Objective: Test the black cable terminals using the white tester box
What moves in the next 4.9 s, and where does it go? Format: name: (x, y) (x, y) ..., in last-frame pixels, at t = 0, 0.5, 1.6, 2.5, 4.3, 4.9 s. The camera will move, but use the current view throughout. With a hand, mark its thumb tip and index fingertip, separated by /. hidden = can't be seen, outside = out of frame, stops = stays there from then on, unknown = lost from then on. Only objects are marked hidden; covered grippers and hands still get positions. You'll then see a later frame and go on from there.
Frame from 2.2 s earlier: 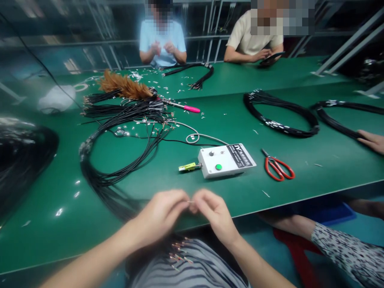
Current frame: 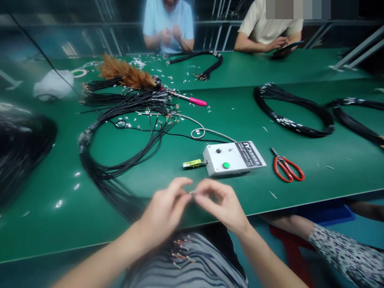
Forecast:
black cable with stripped end: (132, 198) (131, 198) (128, 194) (129, 190) (156, 191) (139, 196)
left hand: (188, 196)/(193, 183) (187, 197)/(192, 184) (183, 193)/(188, 184) (185, 185)/(188, 180) (189, 194)/(186, 196) (184, 183)/(187, 192)
right hand: (195, 195)/(197, 197) (196, 194)/(198, 197) (188, 193)/(188, 200) (186, 188)/(186, 186) (190, 194)/(190, 194) (191, 182)/(193, 188)

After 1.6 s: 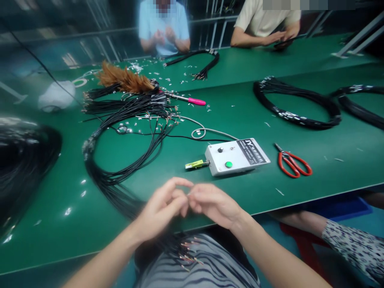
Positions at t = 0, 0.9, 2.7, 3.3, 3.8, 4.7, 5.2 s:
black cable with stripped end: (132, 200) (133, 195) (160, 194) (143, 201) (137, 199) (141, 193) (141, 194)
left hand: (187, 196)/(191, 187) (188, 188)/(191, 182) (193, 195)/(190, 198) (187, 186)/(191, 194) (180, 169)/(183, 176) (184, 166)/(185, 172) (184, 166)/(186, 172)
right hand: (191, 195)/(192, 203) (189, 190)/(189, 189) (194, 196)/(194, 196) (194, 184)/(196, 190) (199, 169)/(196, 162) (201, 161)/(200, 166) (200, 161)/(200, 165)

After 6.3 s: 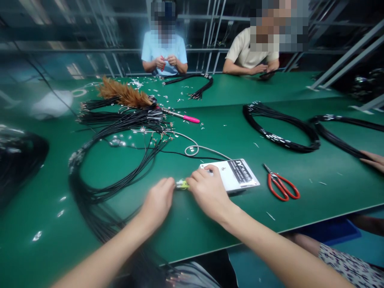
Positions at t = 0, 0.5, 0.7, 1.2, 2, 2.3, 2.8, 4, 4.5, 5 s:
black cable with stripped end: (127, 218) (128, 216) (132, 215) (119, 220) (103, 218) (96, 187) hidden hidden hidden hidden
black cable with stripped end: hidden hidden hidden hidden hidden hidden (119, 210) (114, 226) stops
left hand: (173, 185)/(175, 193) (175, 185)/(176, 192) (174, 185)/(175, 193) (167, 186)/(169, 193) (153, 237)/(154, 247) (133, 147)/(135, 152) (165, 191)/(165, 186) (175, 221)/(179, 230) (174, 220)/(177, 228) (183, 226)/(191, 219)
right hand: (192, 181)/(191, 185) (203, 184)/(199, 177) (232, 199)/(227, 195) (226, 200)/(222, 199) (201, 216)/(200, 224) (188, 225)/(190, 231) (201, 207)/(194, 211) (186, 219)/(184, 217) (180, 221)/(180, 219) (182, 219)/(181, 223)

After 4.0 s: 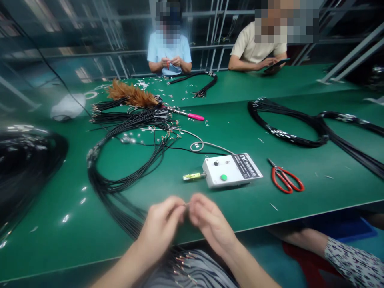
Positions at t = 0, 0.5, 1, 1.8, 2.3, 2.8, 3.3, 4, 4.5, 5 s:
black cable with stripped end: (132, 208) (132, 208) (133, 206) (137, 207) (135, 205) (137, 203) (137, 202) (138, 203) (137, 206) (121, 181)
left hand: (183, 206)/(187, 214) (183, 205)/(186, 213) (191, 210)/(198, 205) (186, 198)/(187, 206) (180, 183)/(182, 189) (181, 176)/(181, 180) (182, 176)/(182, 180) (182, 175)/(182, 180) (181, 176)/(181, 181) (151, 138)/(153, 141)
right hand: (193, 204)/(191, 204) (188, 206)/(188, 205) (189, 204)/(189, 208) (191, 207)/(193, 198) (198, 179)/(196, 176) (199, 174)/(197, 177) (199, 174)/(198, 178) (202, 176)/(198, 168) (228, 191)/(225, 192) (213, 212)/(205, 207)

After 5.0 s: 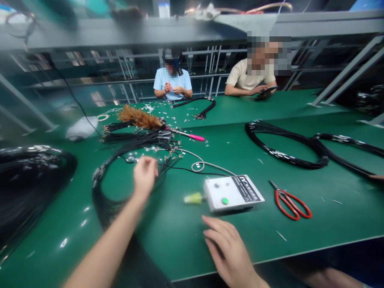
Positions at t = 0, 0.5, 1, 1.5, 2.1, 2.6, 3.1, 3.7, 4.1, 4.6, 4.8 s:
black cable with stripped end: hidden hidden (126, 248) (126, 234) (138, 219) (139, 221) (138, 223) (137, 225) (139, 224) (134, 227) (134, 225)
left hand: (154, 159)/(155, 162) (158, 159)/(157, 158) (163, 270)/(161, 269) (176, 244)/(181, 243) (188, 225)/(191, 234) (185, 221)/(188, 229) (181, 222)/(188, 214) (186, 217)/(184, 224) (186, 215)/(186, 224) (180, 200)/(180, 207) (181, 199)/(180, 205)
right hand: (214, 239)/(205, 233) (212, 232)/(207, 229) (207, 237)/(202, 236) (196, 268)/(182, 256) (197, 213)/(194, 218) (197, 213)/(194, 215) (188, 216)/(189, 221) (188, 220)/(190, 228) (190, 222)/(192, 217) (196, 199)/(195, 196) (196, 196)/(198, 200)

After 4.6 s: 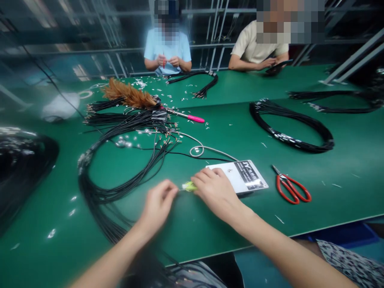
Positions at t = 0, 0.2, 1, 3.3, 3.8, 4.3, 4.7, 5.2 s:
black cable with stripped end: hidden hidden hidden (114, 221) (115, 222) (123, 223) (124, 225) (125, 225)
left hand: (177, 188)/(178, 194) (178, 186)/(178, 193) (180, 184)/(180, 189) (152, 242)/(151, 252) (152, 252)/(162, 248) (187, 238)/(188, 238) (190, 230)/(192, 234) (189, 224)/(193, 234)

